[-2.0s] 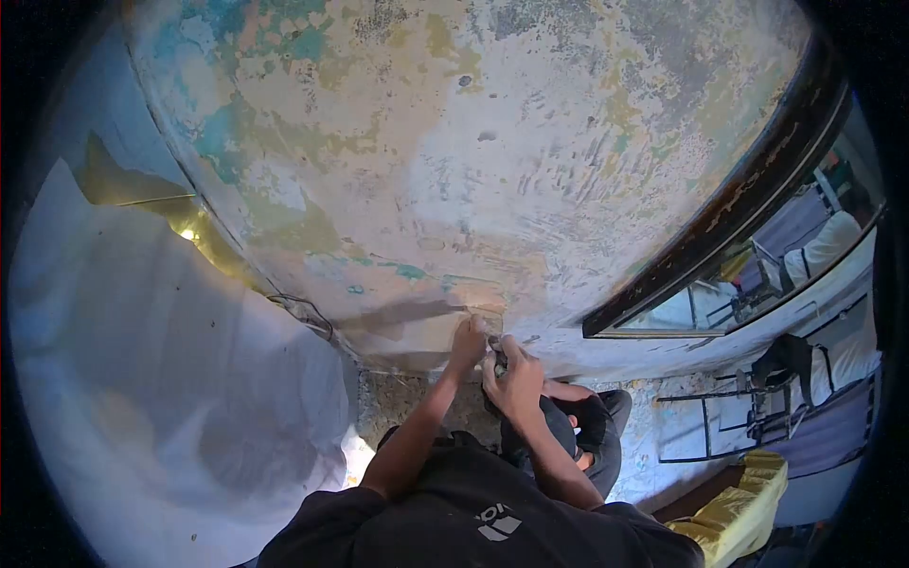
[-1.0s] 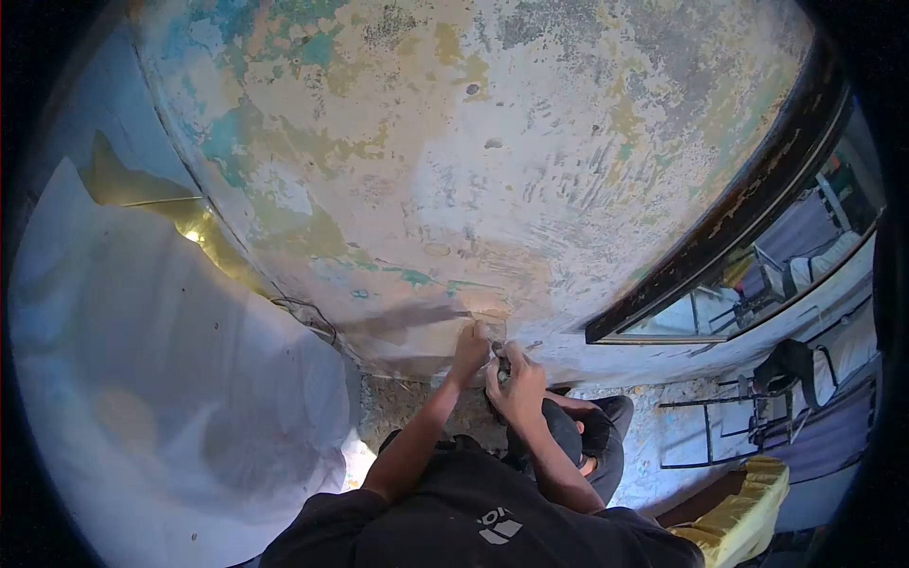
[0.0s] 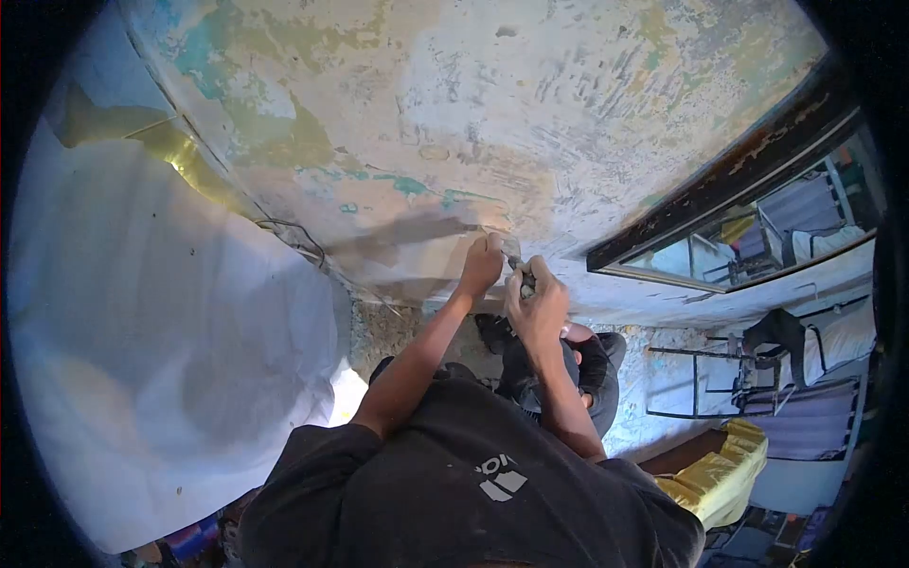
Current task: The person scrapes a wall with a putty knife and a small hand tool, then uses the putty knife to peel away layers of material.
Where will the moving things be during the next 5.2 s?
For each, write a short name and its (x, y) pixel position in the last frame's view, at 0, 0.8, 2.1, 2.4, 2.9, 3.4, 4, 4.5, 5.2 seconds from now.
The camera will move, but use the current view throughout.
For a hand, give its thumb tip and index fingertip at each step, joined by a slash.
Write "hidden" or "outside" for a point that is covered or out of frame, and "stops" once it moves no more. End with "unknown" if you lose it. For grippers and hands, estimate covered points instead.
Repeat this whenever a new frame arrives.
metal putty knife with dark handle: (514, 261) (508, 253) (503, 255) (499, 253) stops
left hand: (496, 242)/(498, 250) (495, 239)/(494, 244) (488, 230)/(501, 239) (483, 233)/(491, 239) (486, 238)/(488, 239) (483, 240)/(485, 236) (482, 235)/(484, 237) (479, 234)/(486, 241) (474, 233)/(485, 243)
right hand: (513, 275)/(524, 273) (518, 266)/(526, 270) (505, 263)/(517, 266) (503, 264)/(514, 266) (503, 259)/(516, 265) (501, 258)/(512, 262) (484, 256)/(498, 255) (488, 253)/(504, 253) (504, 256)/(515, 264)

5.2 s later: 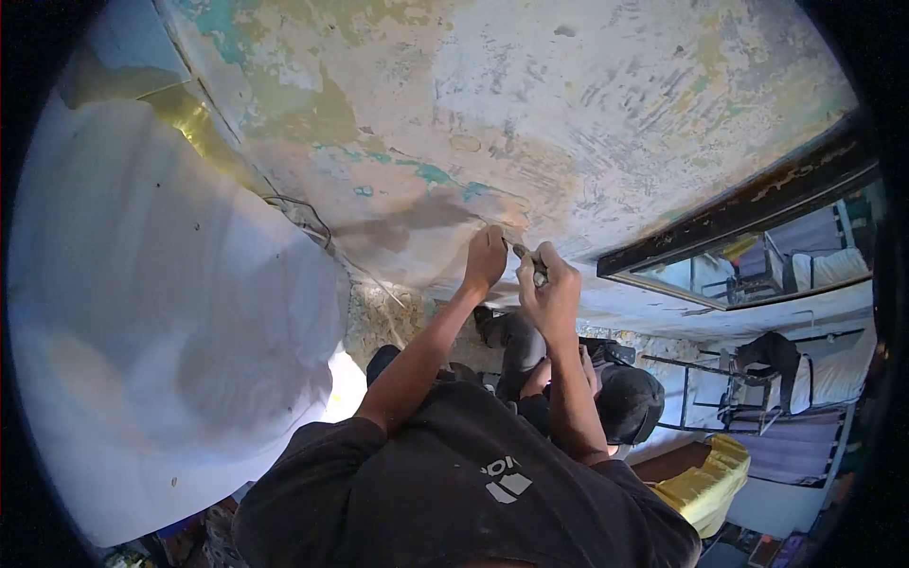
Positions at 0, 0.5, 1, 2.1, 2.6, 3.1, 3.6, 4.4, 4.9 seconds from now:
left hand: (493, 228)/(502, 240) (496, 233)/(496, 241) (490, 240)/(497, 260) (504, 228)/(510, 233) (511, 222)/(519, 235) (511, 216)/(521, 234) (507, 216)/(513, 228) (499, 219)/(507, 228) (496, 217)/(505, 227)
right hand: (527, 257)/(537, 266) (515, 255)/(525, 256) (519, 278)/(531, 277) (522, 294)/(530, 274) (530, 277)/(536, 267) (536, 280)/(540, 271) (536, 279)/(541, 271) (536, 279)/(539, 270) (529, 275)/(533, 266)

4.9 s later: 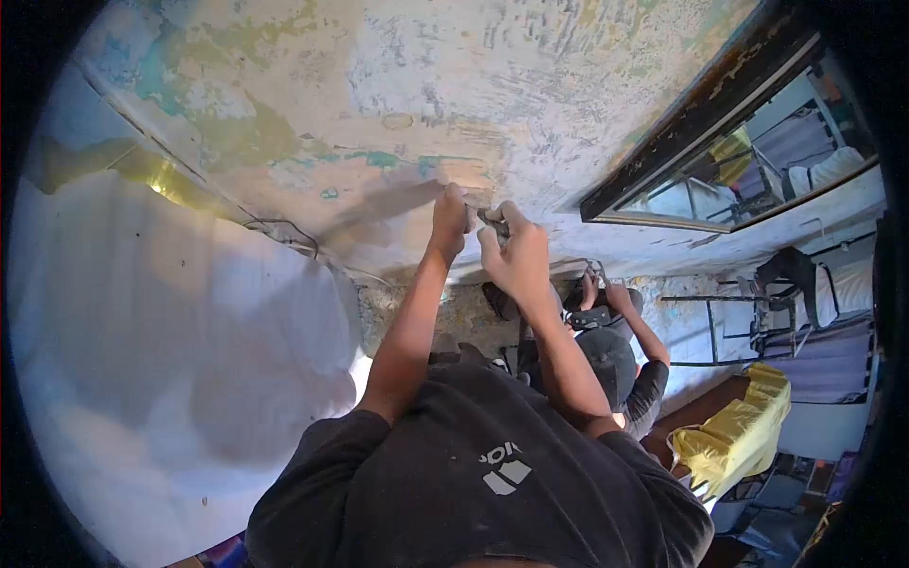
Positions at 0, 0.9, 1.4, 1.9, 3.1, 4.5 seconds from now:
metal putty knife with dark handle: (481, 212) (498, 212) (501, 256) (510, 221) (447, 334) (425, 330)
left hand: (457, 185)/(469, 193) (464, 185)/(480, 203) (487, 237)/(484, 247) (512, 226)/(495, 246) (427, 325)/(421, 317) (401, 305)/(395, 315)
right hand: (490, 230)/(494, 221) (525, 239)/(528, 235) (518, 284)/(526, 271) (521, 240)/(532, 249) (465, 361)/(474, 350) (443, 349)/(450, 341)

